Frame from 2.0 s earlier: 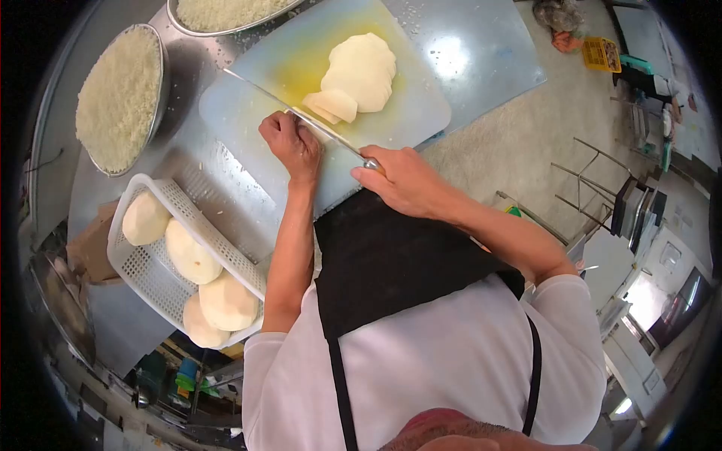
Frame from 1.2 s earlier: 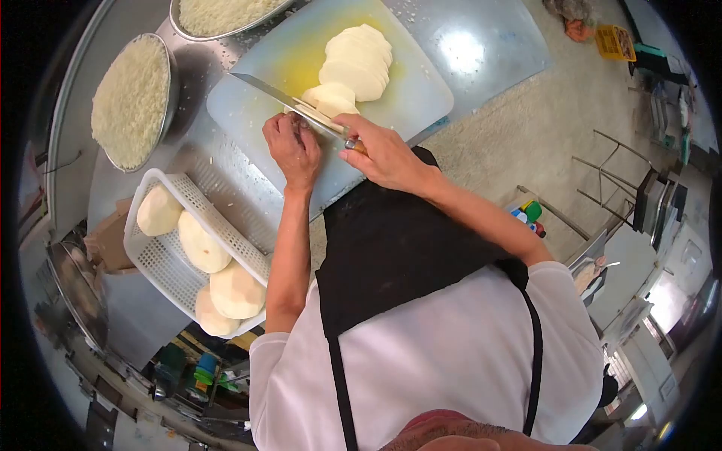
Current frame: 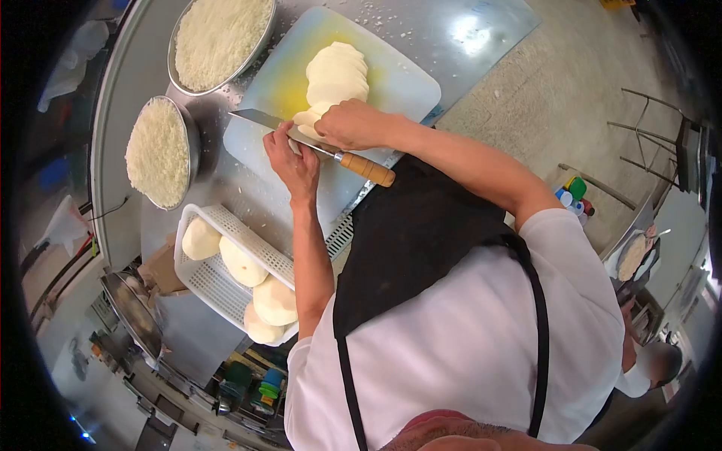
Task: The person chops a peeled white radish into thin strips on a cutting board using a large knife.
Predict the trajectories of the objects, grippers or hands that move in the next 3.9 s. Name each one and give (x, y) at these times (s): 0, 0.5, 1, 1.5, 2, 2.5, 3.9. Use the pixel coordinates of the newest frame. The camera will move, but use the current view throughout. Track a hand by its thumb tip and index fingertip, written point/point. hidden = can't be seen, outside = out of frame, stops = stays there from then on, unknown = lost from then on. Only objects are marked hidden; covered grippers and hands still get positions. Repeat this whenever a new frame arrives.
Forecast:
large knife with wooden handle: (310, 142) (309, 141) (310, 137) (311, 143) (297, 135) (295, 140) (291, 142)
left hand: (298, 139)/(292, 123) (300, 137)/(290, 123) (304, 157)/(292, 146) (297, 152)/(298, 138) (299, 149)/(296, 137) (299, 149)/(296, 140) (299, 154)/(294, 147)
right hand: (328, 138)/(330, 133) (328, 122)/(334, 111) (342, 163)/(348, 150) (355, 180)/(358, 162) (328, 164)/(335, 147) (330, 169)/(340, 158) (331, 178)/(337, 162)

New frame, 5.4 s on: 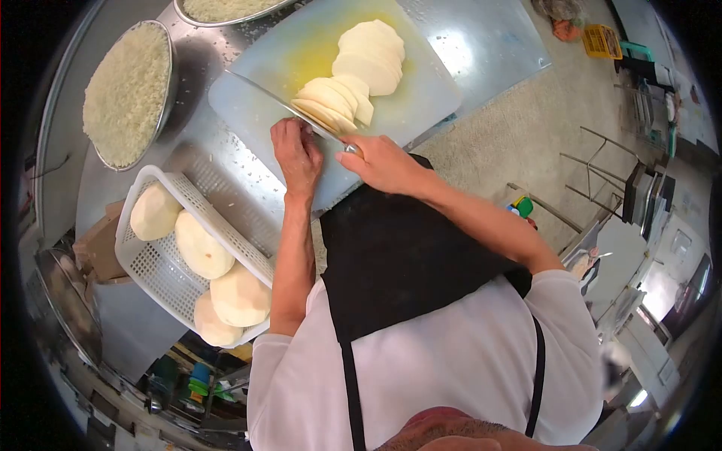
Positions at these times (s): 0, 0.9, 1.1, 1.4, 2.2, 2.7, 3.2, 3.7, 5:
large knife with wooden handle: (302, 116) (306, 122) (305, 122) (314, 121) (314, 119) (312, 123) (427, 78) (440, 66) (443, 68)
peeled white radish: (325, 108) (328, 109) (328, 108) (328, 108) (329, 107) (330, 107) (349, 102) (360, 84) (341, 95)
left hand: (304, 134)/(305, 125) (304, 136)/(304, 128) (304, 136)/(305, 128) (305, 137)/(306, 130) (308, 135)/(306, 128) (307, 135)/(304, 126) (374, 129)/(335, 84) (376, 116)/(347, 65) (387, 86)/(388, 44)
right hand: (342, 158)/(347, 140) (342, 162)/(352, 157) (344, 167)/(358, 164) (358, 166)/(360, 147) (355, 159)/(359, 152) (343, 170)/(329, 134) (427, 124)/(430, 89) (446, 112)/(435, 97) (454, 114)/(444, 110)

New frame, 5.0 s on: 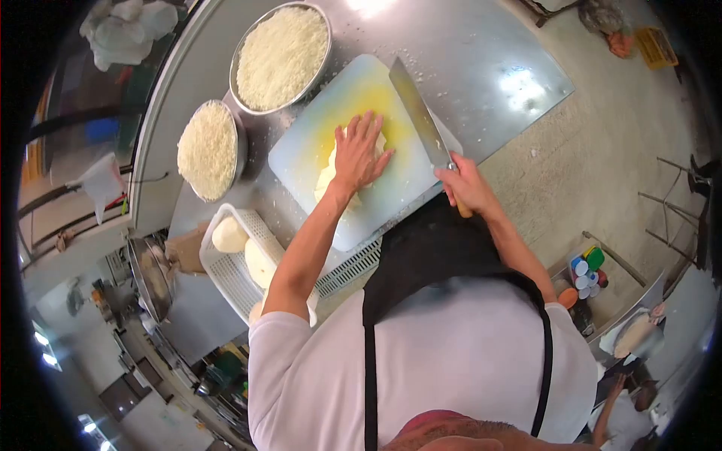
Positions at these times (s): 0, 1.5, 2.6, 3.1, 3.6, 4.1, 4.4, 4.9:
large knife with wooden handle: (426, 130) (388, 147) (362, 131) (357, 131) (355, 134) (357, 139) (357, 136) (353, 142)
left hand: (389, 151)/(380, 116) (360, 142)/(361, 126) (356, 143)/(354, 124) (360, 148)/(357, 130) (359, 149)/(355, 131) (356, 148)/(351, 130) (352, 155)/(350, 138) (353, 155)/(348, 137)
right hand: (438, 172)/(437, 168) (398, 169)/(406, 162) (387, 166)/(398, 157) (384, 168)/(396, 168) (382, 168)/(395, 166) (382, 177)/(392, 165) (382, 174)/(390, 161) (380, 177)/(390, 170)

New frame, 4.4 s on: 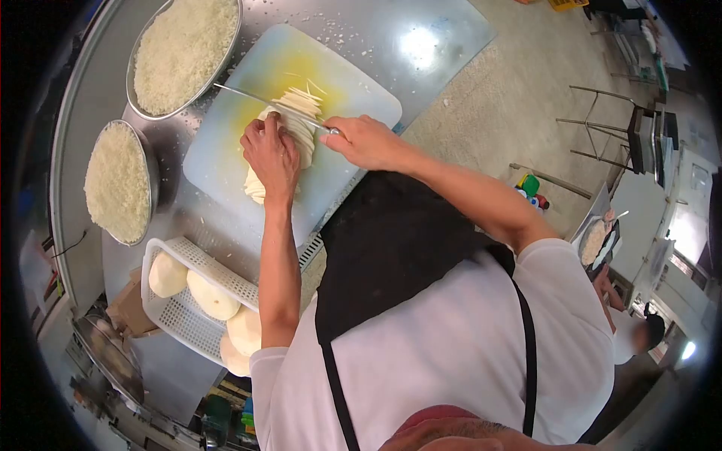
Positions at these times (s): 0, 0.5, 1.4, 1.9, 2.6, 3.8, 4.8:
large knife with wooden handle: (287, 110) (282, 119) (278, 121) (274, 121) (274, 124) (274, 131) (277, 117)
left hand: (282, 134)/(277, 115) (282, 134)/(274, 116) (282, 136)/(271, 118) (281, 143)/(271, 122) (279, 141)/(267, 124) (281, 151)/(273, 133) (273, 155)/(262, 141)
right hand: (325, 145)/(328, 130) (324, 149)/(330, 141) (320, 153)/(324, 142) (319, 149)/(325, 143) (316, 149)/(324, 145) (318, 154)/(331, 148) (339, 143)/(350, 133)

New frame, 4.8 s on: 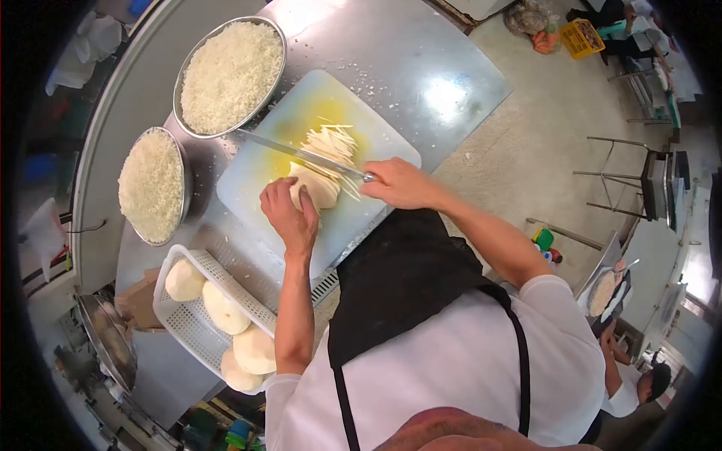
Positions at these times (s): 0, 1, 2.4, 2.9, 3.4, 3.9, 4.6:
large knife with wooden handle: (310, 158) (328, 181) (378, 150) (376, 150) (325, 186) (307, 179) (301, 176)
left hand: (302, 191)/(294, 177) (327, 144)/(326, 140) (340, 203)/(335, 190) (302, 197)/(291, 186) (310, 195)/(306, 177) stops
right hand: (362, 188)/(372, 180) (370, 206)/(372, 195) (396, 190)/(402, 184) (398, 188)/(405, 166) (366, 224)/(368, 214) (342, 209)/(347, 197) (335, 205)/(345, 201)

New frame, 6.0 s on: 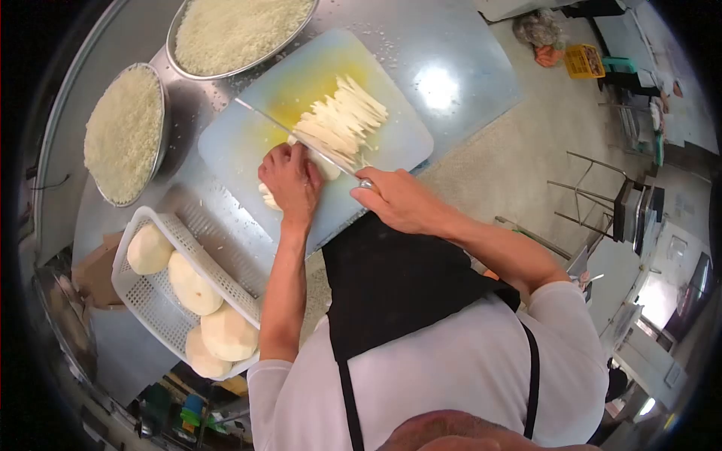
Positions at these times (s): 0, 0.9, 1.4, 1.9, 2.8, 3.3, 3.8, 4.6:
large knife with wooden handle: (309, 147) (301, 140) (302, 145) (297, 148) (297, 150) (290, 153) (293, 159) (294, 160)
left hand: (307, 165)/(303, 147) (306, 162)/(303, 143) (309, 167)/(304, 157) (302, 165)/(299, 152) (298, 170)/(294, 157) (299, 170)/(292, 155) (297, 172)/(291, 155) (300, 179)/(294, 165)
right hand: (354, 193)/(363, 188) (341, 173)/(347, 165) (348, 189)/(354, 182) (339, 188)/(344, 175) (342, 191)/(347, 179) (332, 191)/(338, 179) (336, 196)/(339, 183) (333, 198)/(336, 186)

